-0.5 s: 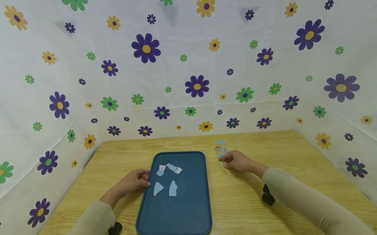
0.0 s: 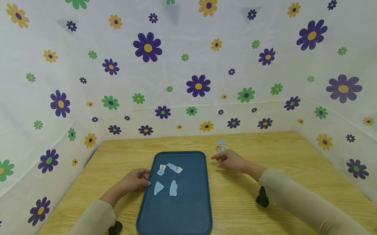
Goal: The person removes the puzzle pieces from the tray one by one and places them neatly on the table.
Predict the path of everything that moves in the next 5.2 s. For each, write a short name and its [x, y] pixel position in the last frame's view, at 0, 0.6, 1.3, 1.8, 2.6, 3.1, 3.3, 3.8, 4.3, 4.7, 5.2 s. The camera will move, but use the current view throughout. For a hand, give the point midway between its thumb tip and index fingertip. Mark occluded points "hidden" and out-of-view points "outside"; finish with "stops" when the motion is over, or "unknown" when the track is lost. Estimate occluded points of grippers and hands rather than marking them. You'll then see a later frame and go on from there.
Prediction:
light blue oblong puzzle piece: [173, 189] [173, 189] [173, 189] [173, 189] [173, 190] [173, 192] [174, 193] [173, 193] [174, 192] [181, 186] [191, 177]
right hand: [215, 160] [197, 168] [179, 182] [176, 182] [175, 187] [177, 189] [177, 189] [176, 189] [177, 188] [184, 183] [194, 175]

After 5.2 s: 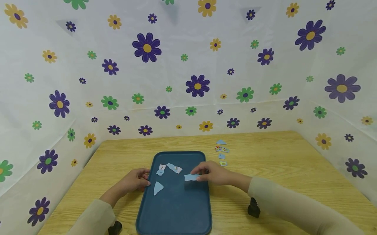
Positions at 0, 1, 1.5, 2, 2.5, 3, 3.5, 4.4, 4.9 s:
light blue oblong puzzle piece: [192, 178] [219, 169] [225, 170] stops
right hand: [195, 175] [221, 167] [227, 167] [227, 167] [227, 167] [227, 168] [227, 167] [213, 161] [197, 161]

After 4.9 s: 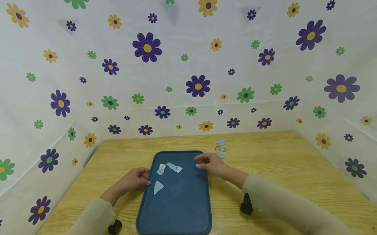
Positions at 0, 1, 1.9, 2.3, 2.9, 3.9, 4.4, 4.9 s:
long blue and white puzzle piece: [174, 167] [174, 167] [173, 168] [173, 168] [177, 166] [196, 169] [210, 171] [221, 175]
right hand: [197, 161] [175, 167] [174, 167] [174, 167] [179, 166] [198, 169] [213, 171] [224, 174]

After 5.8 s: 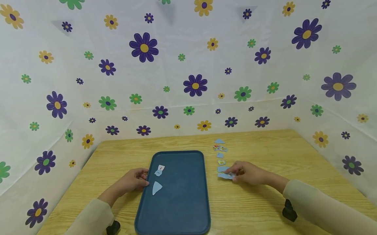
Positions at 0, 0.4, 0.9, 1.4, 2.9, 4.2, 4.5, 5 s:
right hand: [229, 174] [229, 175] [229, 175] [229, 175] [186, 173] [160, 184] stops

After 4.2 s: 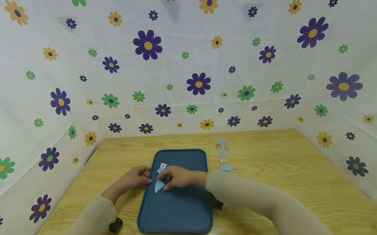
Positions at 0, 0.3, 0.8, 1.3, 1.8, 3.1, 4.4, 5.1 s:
light blue triangular puzzle piece: [159, 185] [159, 185] [160, 187] [161, 186] [164, 185] [194, 176] [227, 182] [230, 185]
right hand: [163, 182] [162, 182] [163, 183] [165, 183] [167, 182] [197, 174] [230, 180] [232, 184]

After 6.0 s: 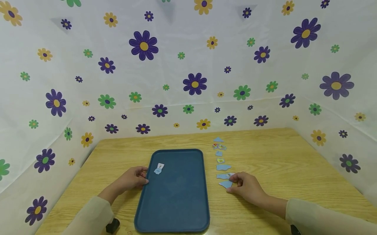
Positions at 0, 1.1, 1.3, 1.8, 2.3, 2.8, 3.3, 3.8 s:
right hand: [228, 183] [192, 164] [183, 162] [167, 165] [163, 166] [162, 169] stops

